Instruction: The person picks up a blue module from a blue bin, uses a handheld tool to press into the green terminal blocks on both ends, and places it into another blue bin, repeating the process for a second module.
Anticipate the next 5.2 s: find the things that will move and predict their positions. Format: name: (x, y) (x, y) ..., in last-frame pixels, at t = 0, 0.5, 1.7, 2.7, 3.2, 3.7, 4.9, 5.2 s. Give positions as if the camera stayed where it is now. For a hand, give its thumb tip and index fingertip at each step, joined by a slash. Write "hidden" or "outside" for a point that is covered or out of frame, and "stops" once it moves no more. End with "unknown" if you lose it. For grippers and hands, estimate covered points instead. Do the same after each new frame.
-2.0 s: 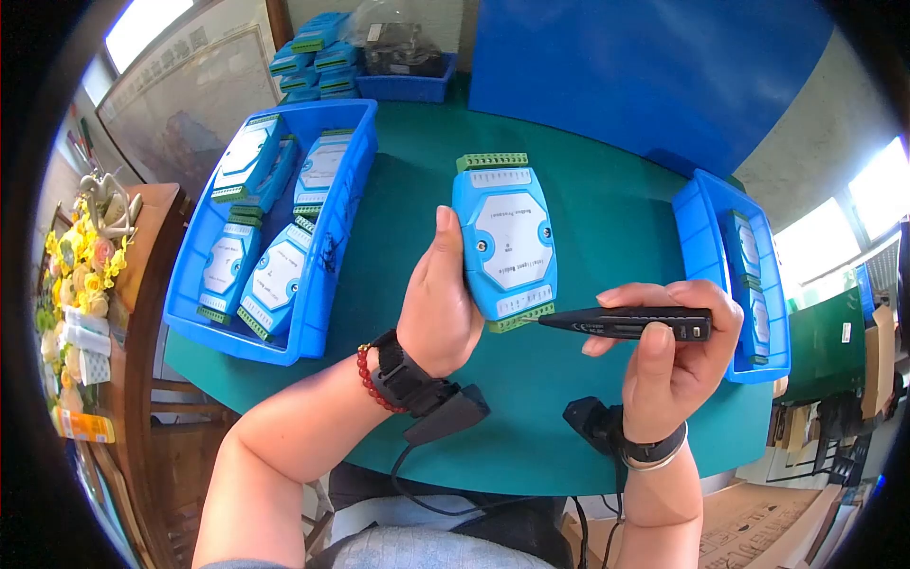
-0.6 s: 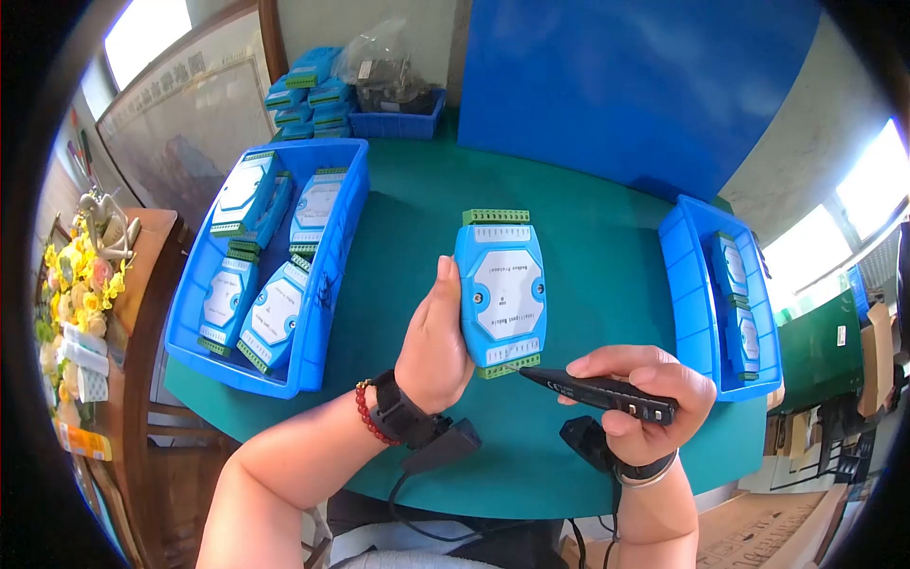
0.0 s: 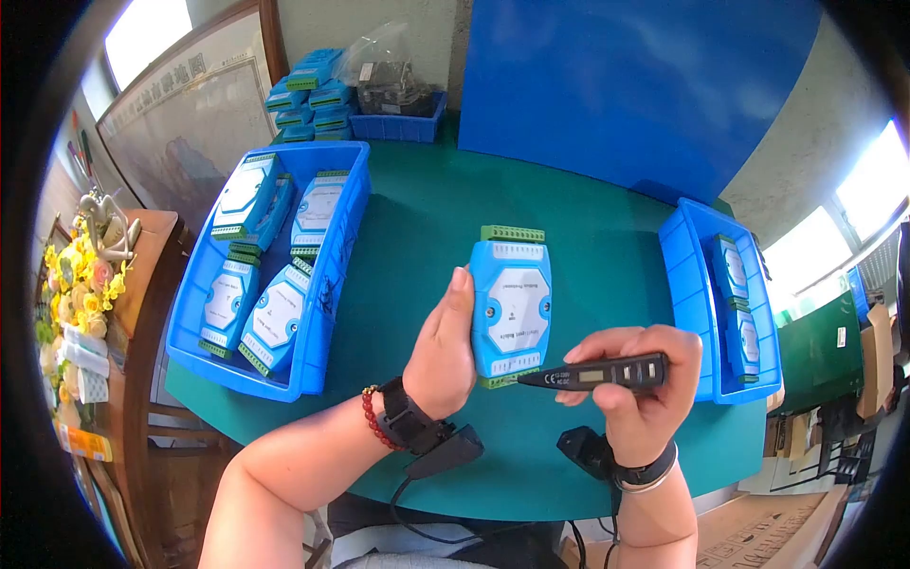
blue module with green terminal blocks: (512, 307) (503, 299) (515, 307) (489, 276) (495, 286) (505, 285) stops
black tester pen screwdriver: (594, 374) (612, 390) (585, 394) (657, 323) (642, 342) (648, 344) (636, 353) (643, 346)
left hand: (451, 268)/(518, 279) (446, 263)/(517, 275) (457, 266)/(528, 280) (439, 244)/(495, 250) (444, 253)/(506, 267) (461, 258)/(514, 261) stops
right hand: (581, 398)/(629, 342) (590, 425)/(650, 358) (583, 418)/(601, 375) (720, 324)/(715, 282) (673, 362)/(696, 317) (669, 359)/(696, 325) (635, 376)/(669, 340) (663, 367)/(689, 331)

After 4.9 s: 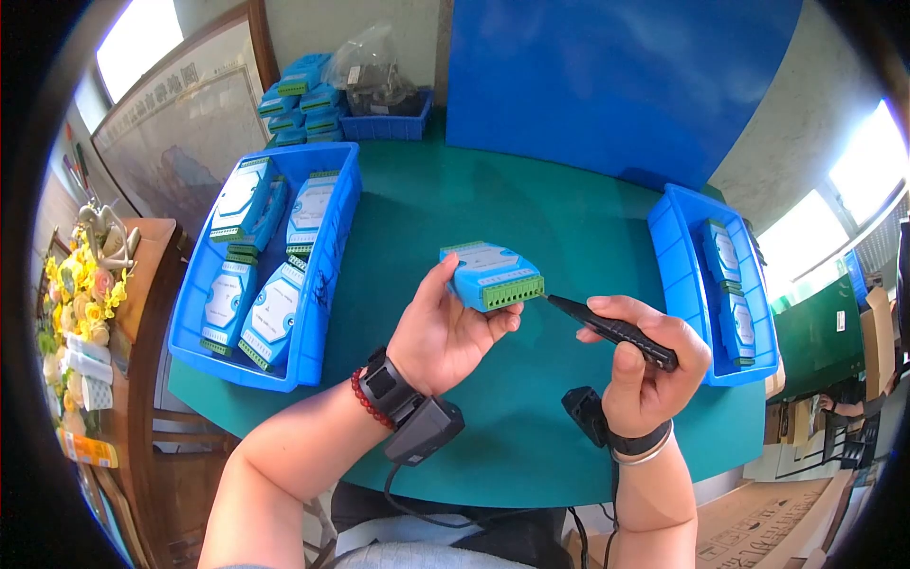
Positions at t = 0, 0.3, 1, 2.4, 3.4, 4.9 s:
black tester pen screwdriver: (614, 329) (622, 322) (604, 331) (616, 315) (589, 343) (580, 347)
right hand: (615, 352)/(647, 315) (642, 341)/(668, 306) (607, 352)/(642, 323) (649, 330)/(665, 298) (588, 373)/(627, 340) (563, 369)/(608, 349)

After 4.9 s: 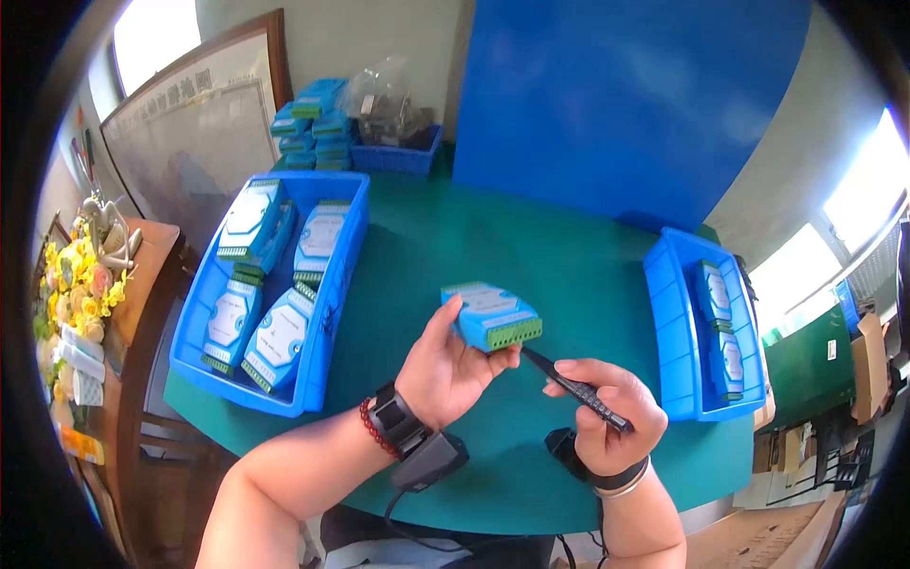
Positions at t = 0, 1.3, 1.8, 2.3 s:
right hand: (561, 408)/(604, 391) (566, 411)/(601, 390) (572, 406)/(604, 396) (556, 431)/(587, 397)

